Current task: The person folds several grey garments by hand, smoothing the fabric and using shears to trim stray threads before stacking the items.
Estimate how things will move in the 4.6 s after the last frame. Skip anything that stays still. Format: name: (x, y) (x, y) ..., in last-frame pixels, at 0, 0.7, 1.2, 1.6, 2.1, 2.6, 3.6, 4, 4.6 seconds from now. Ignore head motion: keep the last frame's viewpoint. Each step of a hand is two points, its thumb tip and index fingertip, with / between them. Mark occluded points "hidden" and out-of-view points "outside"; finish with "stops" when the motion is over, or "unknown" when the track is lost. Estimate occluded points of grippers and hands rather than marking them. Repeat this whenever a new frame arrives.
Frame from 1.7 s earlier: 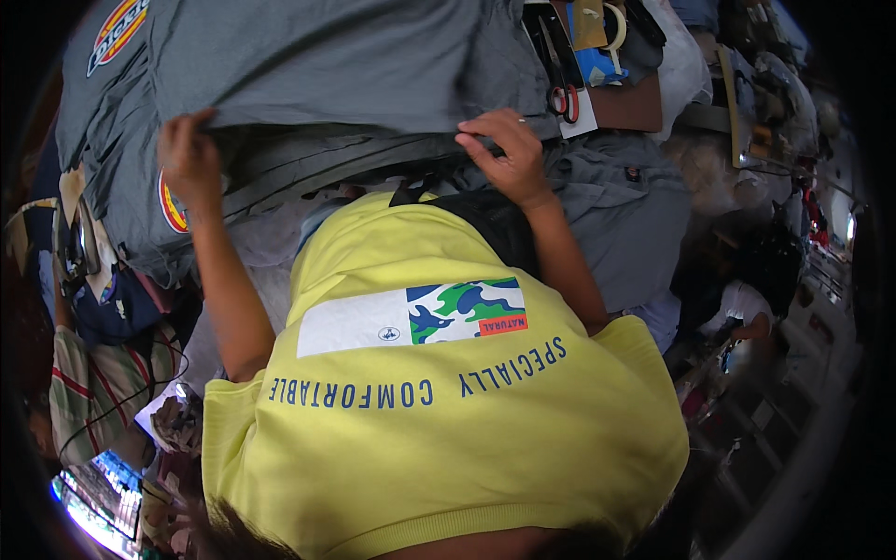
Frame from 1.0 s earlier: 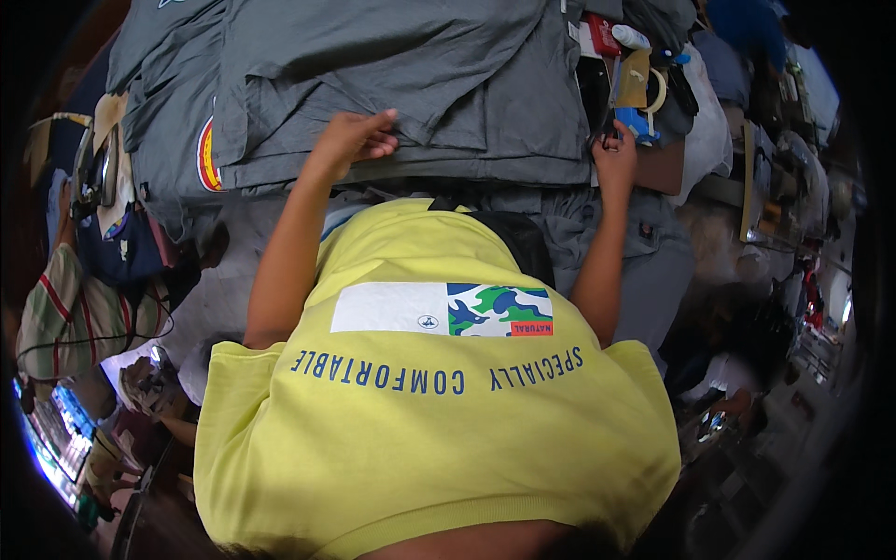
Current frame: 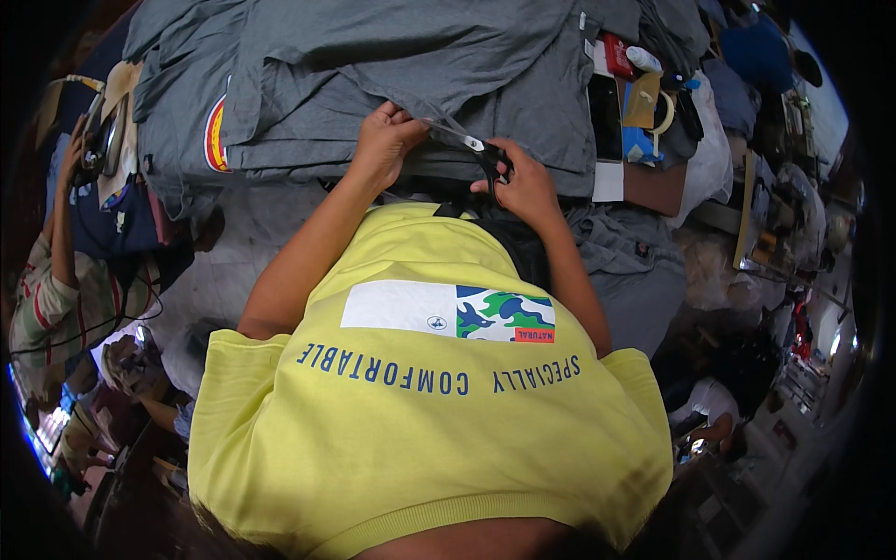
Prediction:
grey sleeveless Dickies shirt: (406, 63) (406, 56) (402, 53) (400, 50) (410, 28) (433, 9) (404, 32) (383, 22) (421, 20)
shears with black and red handles: (482, 150) (478, 144) (476, 138) (466, 128) (562, 117) (601, 131) stops
left hand: (425, 122)/(419, 106) (427, 117)/(420, 106) (431, 118)/(424, 104) (434, 118)/(427, 103) (434, 117)/(415, 114) (458, 121)/(455, 117) (266, 162)/(260, 134) (213, 171)/(231, 127) unknown
right hand: (475, 189)/(495, 148) (473, 181)/(492, 144) (472, 172)/(490, 139) (471, 164)/(486, 132) (543, 143)/(567, 122) (589, 147)/(599, 139) (549, 174)/(554, 150) (579, 176)/(583, 157) (520, 139)/(515, 115)

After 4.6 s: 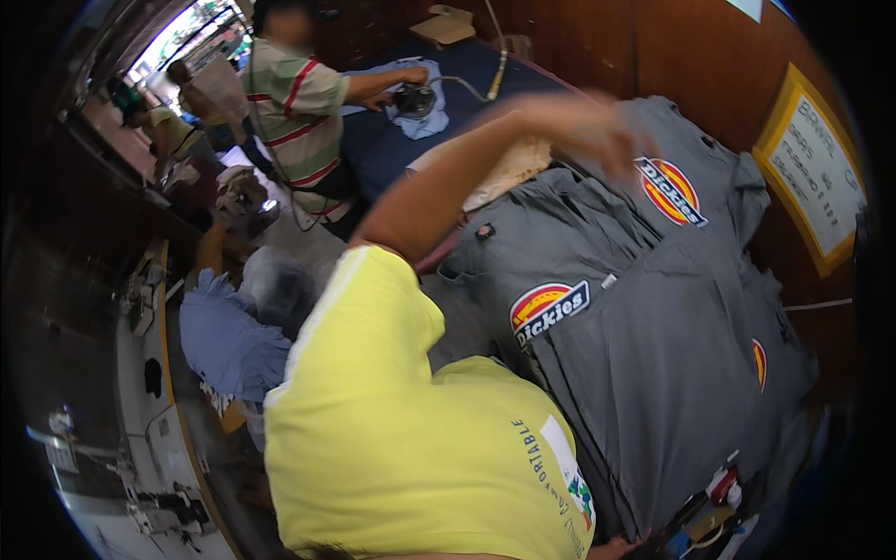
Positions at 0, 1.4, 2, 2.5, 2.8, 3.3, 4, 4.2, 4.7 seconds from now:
grey sleeveless Dickies shirt: (672, 371) (654, 381) (642, 388) (659, 379) (662, 364) (661, 365) (662, 373) (663, 377) (677, 389)
left hand: (614, 180)/(637, 160) (548, 317)/(563, 312) (543, 328)/(557, 318) (573, 287)/(570, 295) (578, 287)/(574, 296) (574, 284)/(575, 297) (573, 283)/(574, 290) (573, 281)/(573, 286) (622, 333)/(632, 324)
right hand: (634, 490)/(647, 474) (633, 542)/(645, 534) (633, 540)/(648, 531) (673, 538)/(683, 527) (682, 505)/(690, 498) (680, 505)/(687, 498) (681, 505)/(686, 501) (682, 504)/(686, 499) (687, 492)/(695, 487)

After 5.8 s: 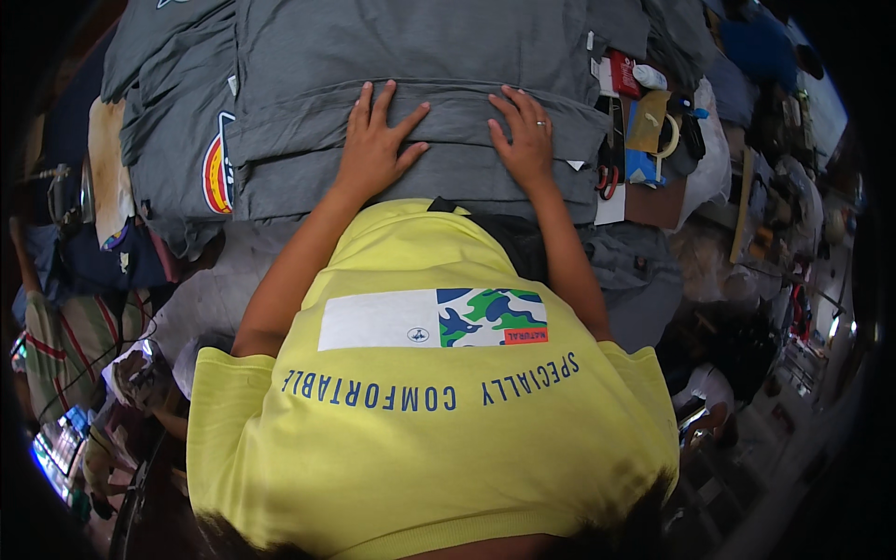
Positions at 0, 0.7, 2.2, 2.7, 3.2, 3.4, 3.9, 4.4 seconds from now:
grey sleeveless Dickies shirt: (413, 63) (426, 61) (423, 58) (422, 55) (415, 56) (401, 54) (387, 56) (407, 29)
left hand: (425, 144)/(428, 107) (421, 143)/(424, 106) (486, 142)/(498, 108) (483, 142)/(493, 101) (459, 142)/(456, 95) (410, 136)/(384, 90) (336, 145)/(297, 121) (397, 83)/(392, 71)
right hand: (495, 123)/(497, 100) (571, 146)/(591, 132) (511, 125)/(520, 94) (511, 125)/(511, 95) (510, 124)/(510, 93) (515, 124)/(515, 93) (518, 121)/(518, 90) (504, 101)/(507, 97)

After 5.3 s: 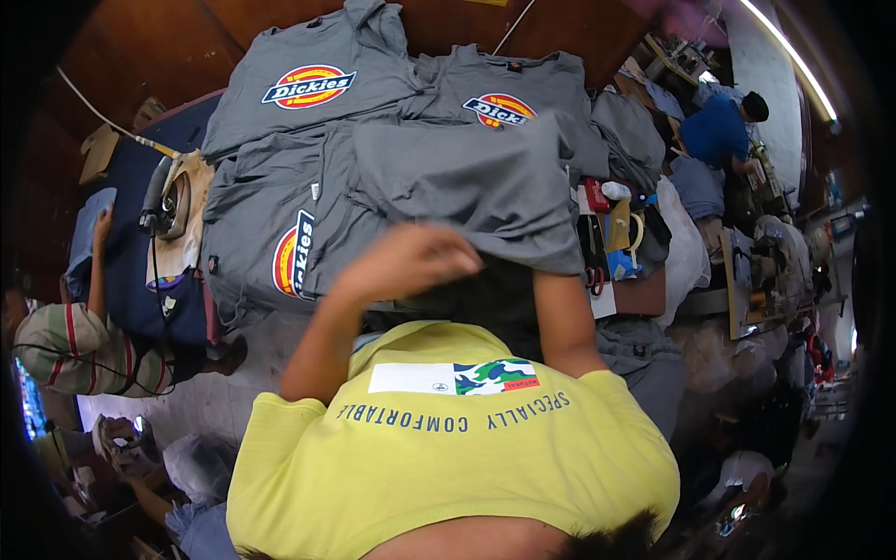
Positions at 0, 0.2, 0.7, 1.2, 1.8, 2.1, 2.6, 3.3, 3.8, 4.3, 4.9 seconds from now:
grey sleeveless Dickies shirt: (469, 189) (481, 156) (454, 208) (423, 290) (464, 238) (482, 271) (443, 189) (445, 195) (440, 167) (459, 172) (526, 78)
left hand: (476, 272)/(470, 260) (476, 218)/(467, 203) (397, 172)/(412, 160) (228, 241)/(242, 187) (364, 250)/(406, 173) (153, 255)/(147, 213) (371, 159)/(381, 139) (314, 250)/(303, 254) (392, 245)/(398, 227) (440, 192)/(441, 171) (191, 65)/(202, 28)
right hand: (515, 161)/(515, 129) (555, 148)/(568, 111) (553, 222)/(580, 159) (632, 201)/(715, 208) (535, 227)/(504, 204) (698, 262)/(698, 213) (537, 205)/(538, 196) (596, 277)/(602, 267) (485, 244)/(485, 228) (481, 170)/(470, 158) unknown

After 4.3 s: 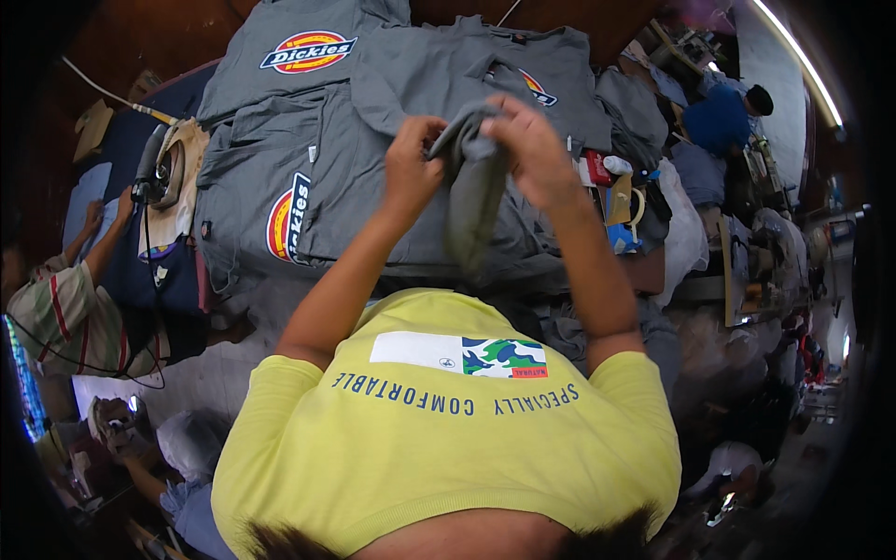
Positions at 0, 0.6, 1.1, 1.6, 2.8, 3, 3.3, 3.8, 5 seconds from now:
grey sleeveless Dickies shirt: (462, 133) (536, 38) (481, 129) hidden (436, 206) (440, 208) (447, 207) (454, 190) (445, 223)
left hand: (442, 152)/(444, 130) (195, 14)/outside outside (157, 32)/(157, 3) (291, 242)/(282, 239) (287, 245)/(279, 239) (282, 245)/(275, 238) (292, 180)/(293, 184) (391, 159)/(389, 161)

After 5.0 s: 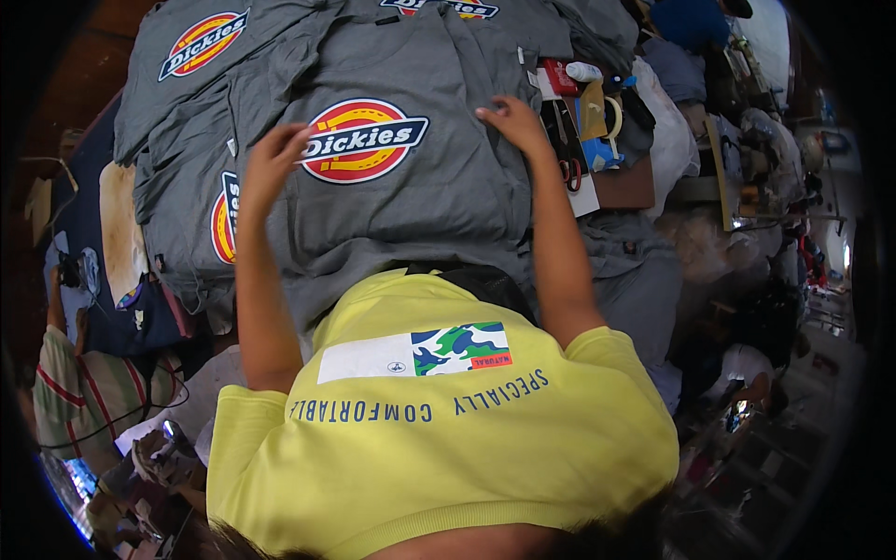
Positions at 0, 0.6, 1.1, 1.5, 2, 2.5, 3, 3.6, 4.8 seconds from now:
grey sleeveless Dickies shirt: (392, 175) (388, 155) (343, 215) (363, 151) (371, 177) (385, 179) (400, 194) (419, 237) (414, 237)
left hand: (305, 132)/(307, 132) (328, 156)/(345, 145) (299, 193)/(296, 177) (373, 90)/(375, 70) (261, 167)/(244, 157) (252, 221)/(249, 213) (320, 139)/(293, 133) (329, 305)/(331, 281) (269, 252)/(321, 233)
right hand: (481, 111)/(494, 103) (356, 205)/(349, 199) (508, 21)/(524, 7) (368, 151)/(378, 112) (472, 176)/(476, 159) (554, 204)/(567, 202) (464, 101)/(469, 103) (493, 272)/(485, 262) (605, 211)/(580, 191)

